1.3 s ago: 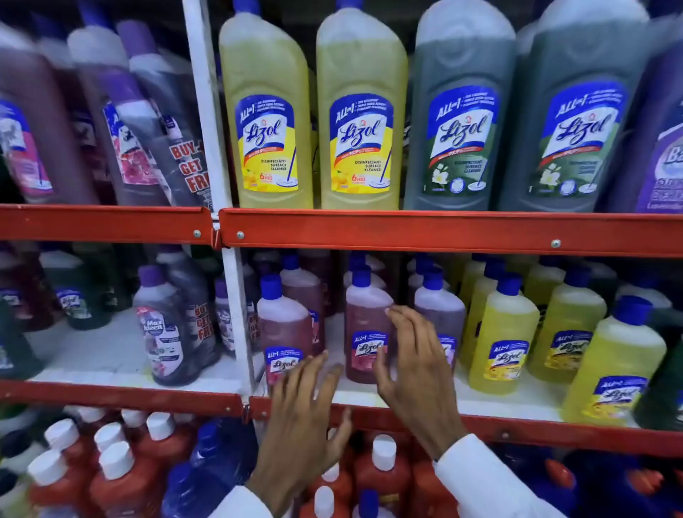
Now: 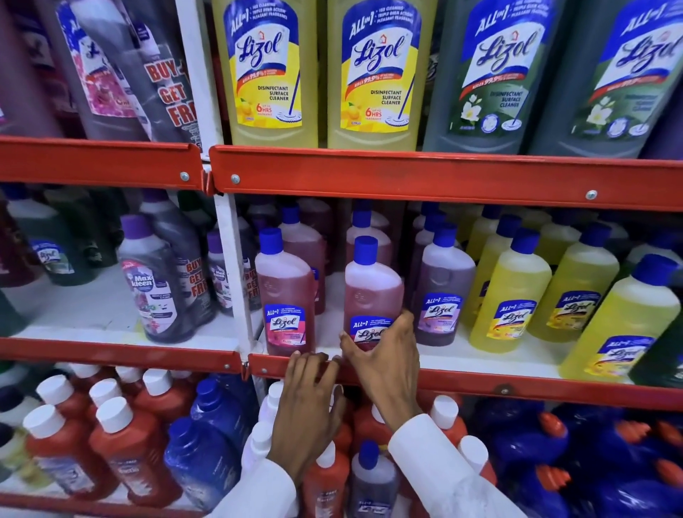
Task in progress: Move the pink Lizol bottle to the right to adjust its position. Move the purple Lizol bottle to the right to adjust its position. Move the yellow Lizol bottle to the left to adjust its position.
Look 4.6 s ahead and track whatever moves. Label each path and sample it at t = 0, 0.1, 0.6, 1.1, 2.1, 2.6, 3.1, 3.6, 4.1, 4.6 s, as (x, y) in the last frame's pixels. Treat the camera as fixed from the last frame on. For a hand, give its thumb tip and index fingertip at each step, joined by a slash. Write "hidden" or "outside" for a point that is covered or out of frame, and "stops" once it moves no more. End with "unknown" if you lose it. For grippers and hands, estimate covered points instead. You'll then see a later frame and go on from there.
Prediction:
purple Lizol bottle: (442, 287) (442, 287) (443, 283) (447, 307) stops
yellow Lizol bottle: (512, 294) (512, 294) (512, 294) (512, 294) (517, 300) (530, 314) (535, 315) stops
left hand: (338, 392)/(339, 367) (338, 391)/(338, 366) (339, 387)/(338, 363) (339, 387)/(336, 367) (348, 389)/(338, 367) (349, 389)/(339, 366) (360, 359)/(340, 332) (361, 350)/(348, 324) (355, 353)/(343, 330) (423, 365)/(415, 341)
right hand: (340, 334)/(392, 314) (357, 331)/(405, 307) (405, 312)/(457, 305) (410, 335)/(467, 323) (477, 331)/(533, 325) (486, 346)/(547, 338) (410, 362)/(413, 333) (387, 358)/(386, 329) (389, 360)/(383, 328) (461, 379)/(466, 333)

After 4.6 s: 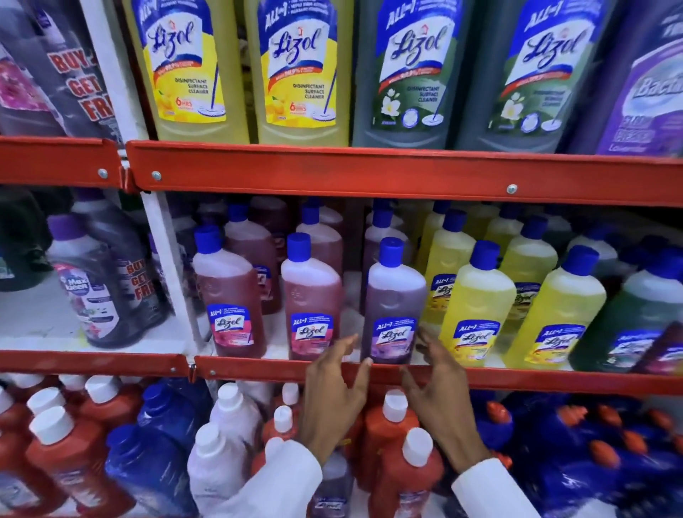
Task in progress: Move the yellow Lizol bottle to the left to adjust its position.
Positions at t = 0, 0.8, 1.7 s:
left hand: (367, 360)/(360, 336) (373, 354)/(366, 333) (468, 354)/(453, 334)
right hand: (405, 372)/(411, 327) (442, 366)/(442, 344) (489, 365)/(490, 332)

